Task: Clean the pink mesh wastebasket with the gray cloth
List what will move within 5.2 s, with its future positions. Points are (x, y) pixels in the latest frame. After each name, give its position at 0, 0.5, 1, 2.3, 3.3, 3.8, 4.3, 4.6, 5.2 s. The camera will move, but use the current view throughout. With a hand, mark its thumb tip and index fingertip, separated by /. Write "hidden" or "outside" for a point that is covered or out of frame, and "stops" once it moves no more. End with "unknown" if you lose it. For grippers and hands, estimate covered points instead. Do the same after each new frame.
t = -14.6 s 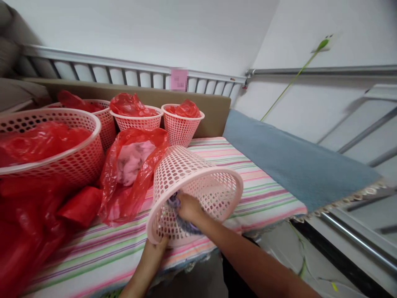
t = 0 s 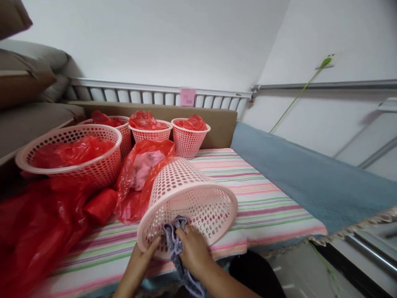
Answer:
pink mesh wastebasket: (185, 205) (194, 207) (192, 203) (191, 206) (189, 207) (189, 204) (192, 211) (198, 208) (192, 205)
gray cloth: (177, 252) (178, 222) (177, 228) hidden (174, 222) (176, 216) (182, 254) (181, 240) (181, 209)
left hand: (162, 234)/(161, 226) (172, 236)/(167, 221) (175, 235)/(169, 223) (172, 240)/(168, 225) (158, 235)/(157, 224) (160, 236)/(157, 225) (170, 241)/(168, 230) (170, 235)/(169, 226) (163, 233)/(163, 225)
right hand: (187, 251)/(178, 236) (176, 200)/(174, 188) (183, 223)/(176, 213) unknown

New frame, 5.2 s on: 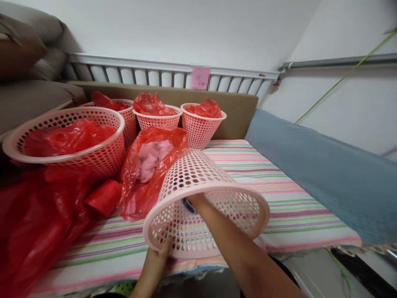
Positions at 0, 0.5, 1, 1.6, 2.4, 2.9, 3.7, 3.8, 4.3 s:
gray cloth: (189, 206) (188, 277) (184, 222) (185, 209) (175, 229) (179, 207) (175, 246) (175, 235) hidden
left hand: (170, 233)/(169, 222) (172, 238)/(171, 226) (178, 244)/(174, 231) (161, 235)/(159, 221) (171, 240)/(167, 228) (172, 238)/(170, 232) (169, 245)/(167, 229) (169, 244)/(167, 228) (171, 242)/(165, 227)
right hand: (182, 182)/(179, 176) (196, 268)/(186, 252) (183, 200)/(180, 185) (184, 194)/(180, 181) (179, 214)/(175, 200) (176, 190)/(173, 179) (180, 231)/(175, 217) (177, 216)/(173, 202) unknown

